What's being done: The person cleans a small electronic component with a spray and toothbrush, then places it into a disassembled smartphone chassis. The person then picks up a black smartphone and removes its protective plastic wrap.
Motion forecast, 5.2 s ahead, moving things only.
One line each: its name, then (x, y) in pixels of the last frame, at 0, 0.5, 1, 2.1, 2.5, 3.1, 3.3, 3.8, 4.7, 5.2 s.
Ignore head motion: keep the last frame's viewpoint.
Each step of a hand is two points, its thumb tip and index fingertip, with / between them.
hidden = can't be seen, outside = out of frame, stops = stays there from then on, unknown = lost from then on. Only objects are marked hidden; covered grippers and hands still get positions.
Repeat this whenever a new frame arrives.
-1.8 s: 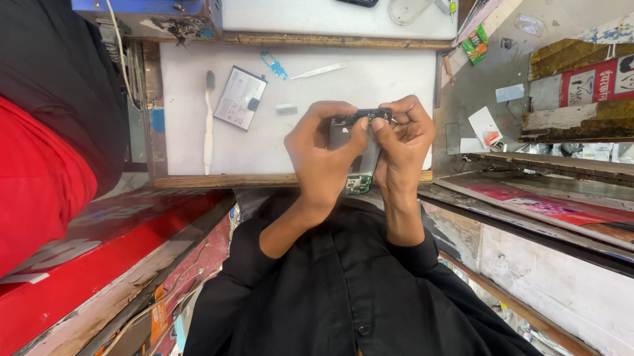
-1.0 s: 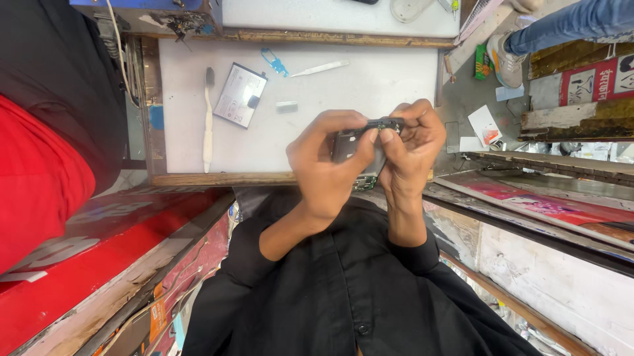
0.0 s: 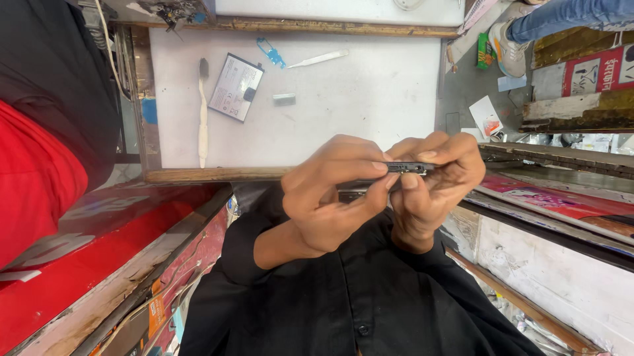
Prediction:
disassembled smartphone chassis: (381, 178) (411, 199) (434, 125) (426, 144) (428, 145) (429, 87) (416, 73) (392, 154) (444, 214) (427, 151)
left hand: (394, 171)/(378, 161) (400, 203)/(393, 193) (407, 137)/(412, 104) (446, 166)/(431, 142) (444, 160)/(440, 131) (381, 144)/(374, 64) (346, 111)/(334, 73) (374, 136)/(389, 91) (447, 208)/(444, 172) (423, 155)/(437, 115)
right hand: (410, 172)/(428, 161) (433, 204)/(442, 178) (450, 130)/(466, 104) (452, 179)/(481, 140) (449, 165)/(473, 134) (517, 77)/(512, 65) (518, 62)/(527, 54) (445, 157)/(440, 111) (461, 201)/(464, 164) (449, 144)/(460, 125)

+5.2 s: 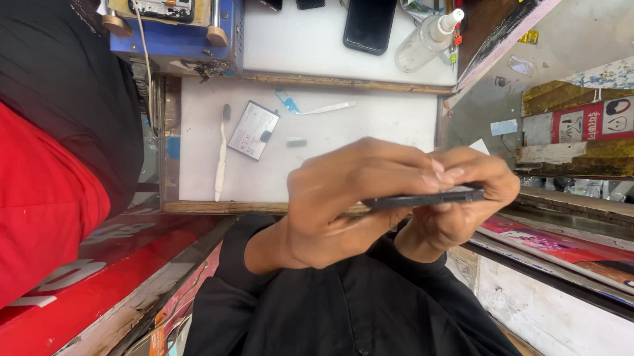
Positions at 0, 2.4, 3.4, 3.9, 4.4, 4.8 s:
disassembled smartphone chassis: (424, 198) (348, 158) (333, 167) stops
black smartphone with cracked screen: (163, 8) (173, 38) (370, 150) (385, 147) (379, 155) (380, 150)
small metal razor blade: (296, 142) (296, 142) (296, 142) (303, 140) (309, 138) (348, 131)
left hand: (420, 203)/(429, 177) (221, 56)/(163, 22) (269, 140)/(251, 118) (288, 145)/(295, 126) (302, 140)/(304, 131) (344, 138)/(341, 126)
right hand: (443, 191)/(452, 174) (374, 144)/(378, 129) (425, 117)/(374, 98) (438, 119)/(384, 106) (383, 129)/(372, 110) (372, 127)/(359, 111)

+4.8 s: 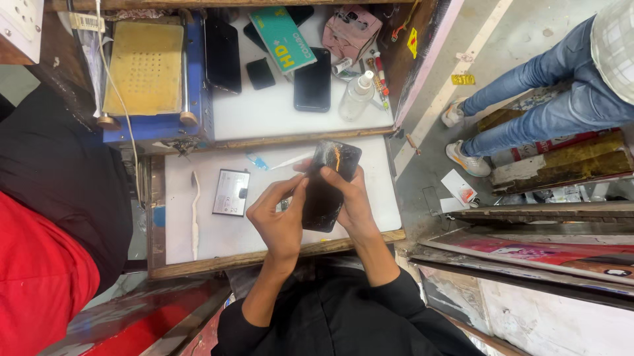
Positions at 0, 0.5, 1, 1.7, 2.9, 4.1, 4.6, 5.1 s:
black smartphone with cracked screen: (328, 186) (330, 187) (332, 188) (336, 185) (344, 178) (339, 183) (345, 181) (349, 182)
left hand: (303, 182)/(299, 173) (305, 185)/(300, 179) (306, 189)/(300, 182) (310, 192)/(306, 182) (314, 182)/(313, 175) (312, 190)/(307, 181) (316, 193)/(312, 183) (317, 194)/(314, 183)
right hand: (324, 170)/(313, 159) (326, 168)/(320, 156) (326, 172)/(317, 161) (320, 175)/(317, 162) (331, 166)/(327, 156) (336, 167)/(330, 161) (337, 168)/(335, 159) (344, 171)/(337, 164)

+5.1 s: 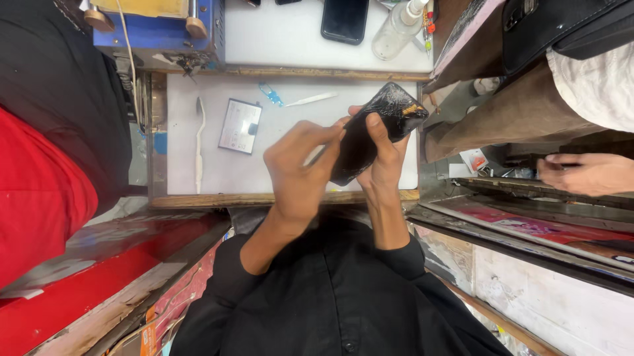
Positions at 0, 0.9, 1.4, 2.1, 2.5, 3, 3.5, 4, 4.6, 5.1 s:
black smartphone with cracked screen: (374, 133) (372, 140) (372, 142) (379, 134) (384, 135) (378, 138) (384, 136) (396, 139) (398, 152) (389, 171)
small metal razor blade: hidden (347, 133) (346, 136) hidden hidden hidden hidden (352, 154) (350, 158) (350, 164)
left hand: (339, 140)/(338, 126) (344, 142)/(343, 132) (345, 144)/(343, 132) (341, 147)/(340, 135) (346, 143)/(345, 132) (339, 145)/(339, 129) (343, 148)/(343, 135) (352, 168)/(351, 153) (347, 169)/(341, 155) (343, 166)/(341, 147)
right hand: (372, 118)/(363, 109) (379, 126)/(375, 114) (384, 129)/(386, 96) (372, 129)/(371, 110) (368, 128)/(375, 111) (368, 127)/(369, 112) (371, 133)/(383, 110) (385, 147)/(403, 118) (391, 158)/(402, 128) (392, 178)/(391, 143)

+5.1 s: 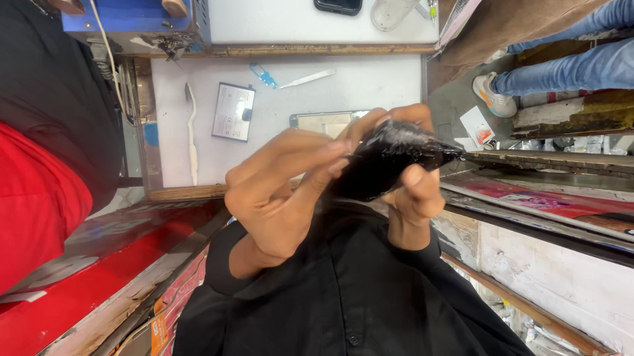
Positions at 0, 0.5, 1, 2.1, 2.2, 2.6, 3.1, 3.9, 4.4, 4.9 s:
black smartphone with cracked screen: (391, 160) (379, 170) (386, 175) (377, 171) (372, 172) (357, 171) (350, 171) (360, 160) (360, 147) (352, 145)
small metal razor blade: (348, 156) (373, 159) (403, 159) hidden hidden hidden hidden (274, 113) (249, 151) (235, 160)
left hand: (340, 158)/(337, 137) (361, 167)/(365, 147) (381, 177)/(391, 148) (367, 161)/(376, 143) (364, 159)/(374, 138) (359, 138)/(364, 122) (353, 121)/(360, 109) (270, 120)/(268, 110) (243, 149)/(242, 146) (269, 158)/(283, 147)
right hand: (395, 169)/(394, 128) (378, 170)/(395, 145) (370, 173)/(383, 136) (351, 171)/(369, 116) (348, 169)/(366, 116) (345, 167)/(362, 117) (342, 167)/(353, 129) (393, 119)/(356, 109) (411, 102)/(365, 89) (399, 100)/(362, 83)

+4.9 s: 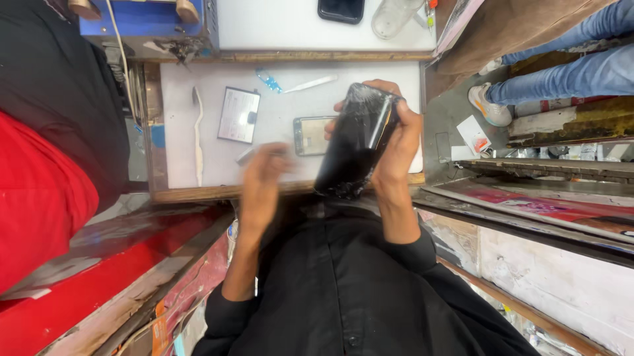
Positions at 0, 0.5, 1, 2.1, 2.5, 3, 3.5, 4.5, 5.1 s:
black smartphone with cracked screen: (357, 140) (328, 137) (294, 123) (286, 110) (280, 111) (312, 116) (332, 110) (326, 106) (327, 108)
left hand: (276, 154)/(289, 144) (288, 146)/(340, 153) (255, 139)/(307, 136) (251, 126)/(294, 115) (248, 126)/(293, 118) (268, 126)/(320, 123) (302, 151)/(313, 143) (287, 141)/(287, 133) (278, 131)/(288, 128)
right hand: (403, 97)/(367, 82) (389, 96)/(368, 77) (397, 102)/(377, 95) (388, 100)/(377, 95) (403, 94)/(384, 93) (348, 119)/(337, 102) (351, 119)/(353, 102) (390, 93)/(382, 76) (385, 102)/(382, 84)

